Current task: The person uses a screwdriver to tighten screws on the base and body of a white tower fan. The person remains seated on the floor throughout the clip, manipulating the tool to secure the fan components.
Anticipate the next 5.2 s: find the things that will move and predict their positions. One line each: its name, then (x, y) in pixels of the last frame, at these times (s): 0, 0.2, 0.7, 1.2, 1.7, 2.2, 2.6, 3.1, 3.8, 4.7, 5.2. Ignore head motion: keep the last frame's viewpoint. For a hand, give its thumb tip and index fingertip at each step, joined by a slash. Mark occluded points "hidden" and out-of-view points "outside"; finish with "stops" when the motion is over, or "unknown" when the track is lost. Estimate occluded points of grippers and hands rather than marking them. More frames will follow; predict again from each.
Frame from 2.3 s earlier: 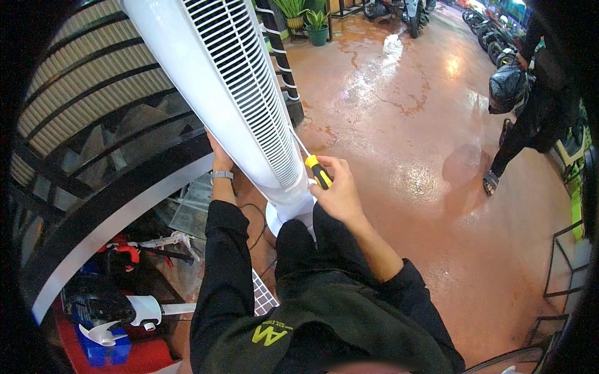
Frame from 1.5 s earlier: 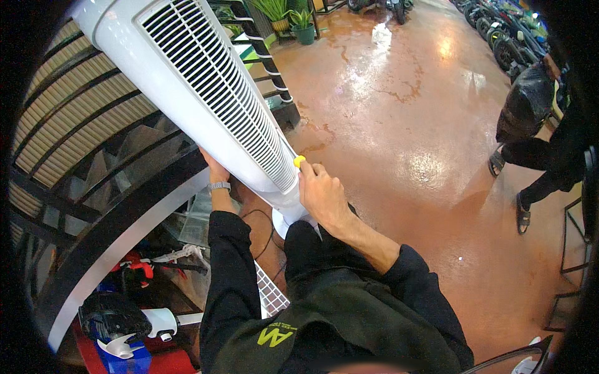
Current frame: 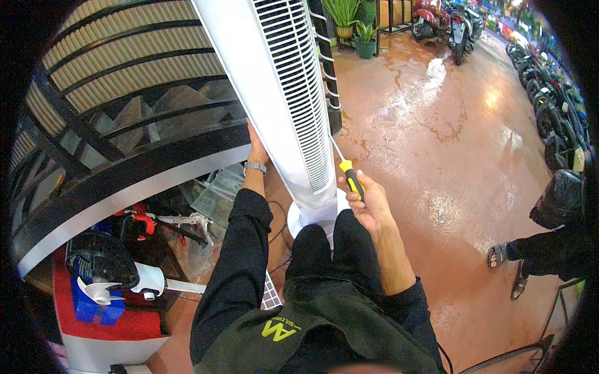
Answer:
yellow and black screwdriver: (346, 166) (344, 170) (343, 167) (343, 166) (340, 168) (345, 166) (346, 165) (412, 236) (390, 245) (333, 257) (333, 256)
white tower fan: (285, 103) (282, 104) (281, 103) (276, 99) (281, 104) (294, 124) (294, 133) (298, 141) stops
left hand: (245, 118)/(264, 110) (245, 118)/(262, 110) (245, 118)/(259, 109) (244, 119)/(256, 110) (245, 117)/(259, 109) (250, 112)/(265, 105) (248, 113)/(268, 105) (264, 248)/(262, 248) (296, 270)/(289, 272) (283, 222)/(290, 219) (291, 221)/(297, 219)
right hand: (356, 173)/(347, 172) (344, 184)/(353, 169) (350, 174)/(348, 169) (352, 172)/(345, 171) (343, 179)/(348, 167) (346, 180)/(355, 166) (348, 169)/(346, 169) (419, 242)/(415, 235) (394, 251)/(394, 245) (339, 268)/(339, 254) (338, 268)/(339, 251)

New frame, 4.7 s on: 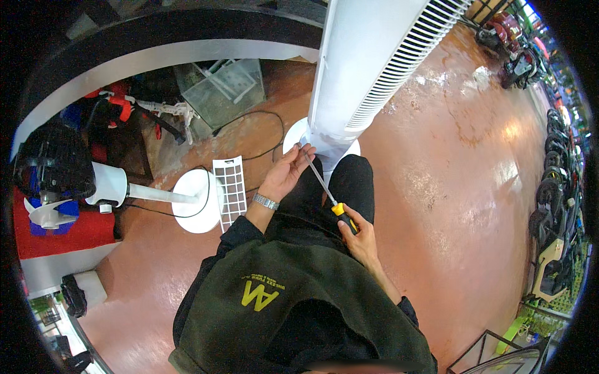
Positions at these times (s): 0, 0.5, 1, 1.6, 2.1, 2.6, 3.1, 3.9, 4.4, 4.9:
yellow and black screwdriver: (337, 208) (338, 207) (340, 207) (327, 189) (316, 178) (310, 166) (308, 162) stops
small screw: hidden (307, 149) (306, 148) (317, 136) (316, 129) (314, 129) hidden hidden hidden hidden
left hand: (293, 146)/(302, 145) (301, 148)/(309, 148) (301, 147)/(308, 147) (313, 138)/(318, 137) (318, 133)/(316, 127) (316, 133)/(316, 126) (312, 135)/(316, 135) (312, 137)/(315, 137) (314, 136)/(316, 140) (314, 136)/(318, 142)
right hand: (340, 223)/(343, 207) (339, 223)/(346, 204) (342, 223)/(349, 205) (326, 204)/(330, 189) (310, 196)/(319, 181) (304, 179)/(314, 166) (307, 171)/(307, 166) stops

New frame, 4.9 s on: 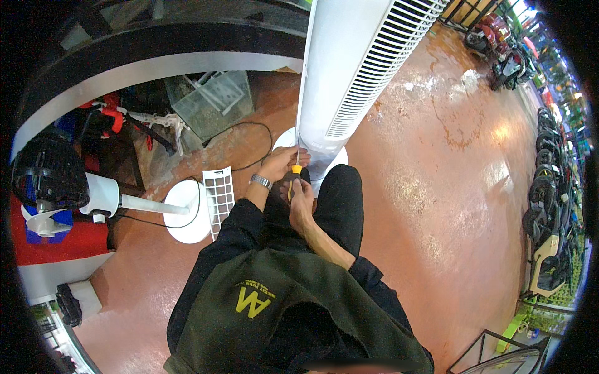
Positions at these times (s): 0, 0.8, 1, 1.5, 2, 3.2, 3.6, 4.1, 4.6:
left hand: (299, 146)/(304, 152) (298, 146)/(304, 150) (298, 146)/(303, 151) (298, 147)/(303, 151) (299, 149)/(304, 152) (299, 144)/(302, 147) (297, 143)/(300, 147) (314, 126)/(305, 81) (320, 131)/(301, 86)
right hand: (291, 180)/(295, 178) (293, 179)/(297, 178) (286, 182)/(294, 178) (294, 178)/(295, 178) (296, 178)/(292, 180) (289, 173)/(289, 176) (291, 168)/(285, 172) (282, 166)/(283, 168) (281, 169)/(289, 168)

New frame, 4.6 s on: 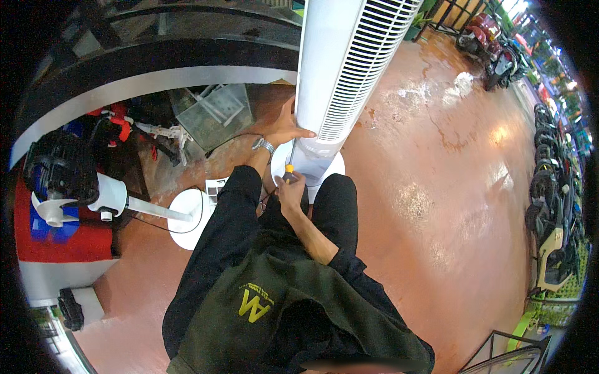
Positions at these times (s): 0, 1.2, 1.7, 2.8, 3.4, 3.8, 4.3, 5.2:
white tower fan: (339, 75) (322, 90) (317, 53) (323, 35) (339, 35) (335, 57) (326, 35) (330, 65)
left hand: (314, 136)/(296, 96) (303, 132)/(306, 106) (300, 123)/(303, 103) (298, 128)/(303, 103) (300, 134)/(305, 108) (295, 141)/(299, 113) (292, 134)/(298, 104) unknown
right hand: (279, 174)/(287, 173) (285, 186)/(291, 185) (288, 177)/(292, 178) (288, 177)/(292, 175) (288, 177)/(290, 180) (290, 178)/(301, 177) (290, 169)/(291, 175) (292, 178)/(291, 174)

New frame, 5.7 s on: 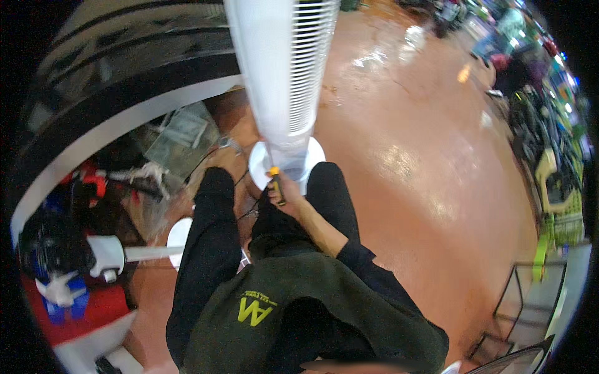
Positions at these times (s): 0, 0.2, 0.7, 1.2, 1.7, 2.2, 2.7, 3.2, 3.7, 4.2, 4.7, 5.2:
yellow and black screwdriver: (273, 171) (275, 172) (274, 171) (277, 173) (279, 173) (292, 182) (353, 210) (332, 210) (326, 215) (330, 215) (328, 216) (320, 211)
white tower fan: (283, 75) (282, 73) (281, 68) (283, 68) (285, 79) (281, 91) stops
left hand: (259, 153)/(248, 114) (263, 149)/(251, 110) (259, 150)/(245, 114) (264, 143)/(252, 108) (269, 141)/(260, 105) (257, 153)/(246, 136) (262, 219)/(256, 217) (256, 183)/(257, 182) (283, 171)/(286, 168) (287, 175)/(288, 173) (283, 175)/(286, 175) (286, 162)/(288, 159)
right hand: (278, 173)/(269, 178) (271, 175)/(275, 174) (276, 173)/(273, 175) (283, 168)/(275, 175) (281, 167)/(278, 181) (298, 178)/(287, 190) (359, 207)/(346, 218) (337, 208)/(331, 220) (330, 216)/(326, 222) (333, 216)/(332, 216) (332, 216)/(331, 219) (323, 215)/(321, 214)

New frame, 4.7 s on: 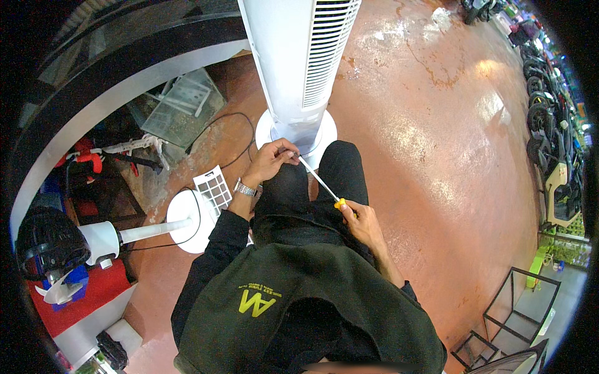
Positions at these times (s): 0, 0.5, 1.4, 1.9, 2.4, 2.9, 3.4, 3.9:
yellow and black screwdriver: (339, 202) (330, 195) (315, 186) (307, 184) (304, 179) (306, 179) (299, 178) (306, 177)
small screw: (297, 154) (303, 141) (298, 128) stops
left hand: (292, 153)/(295, 153) (297, 137)/(299, 134) (294, 129)/(299, 128) (292, 129)/(297, 128) (295, 134)/(303, 134) (301, 136)/(308, 135) (297, 136)/(304, 138) (302, 134)/(305, 138)
right hand: (343, 204)/(341, 205) (333, 201)/(331, 198) (313, 196)/(318, 187) (305, 190)/(305, 185) (304, 184)/(297, 185) (308, 181)/(303, 180) (301, 182)/(293, 183) (302, 176)/(303, 179)

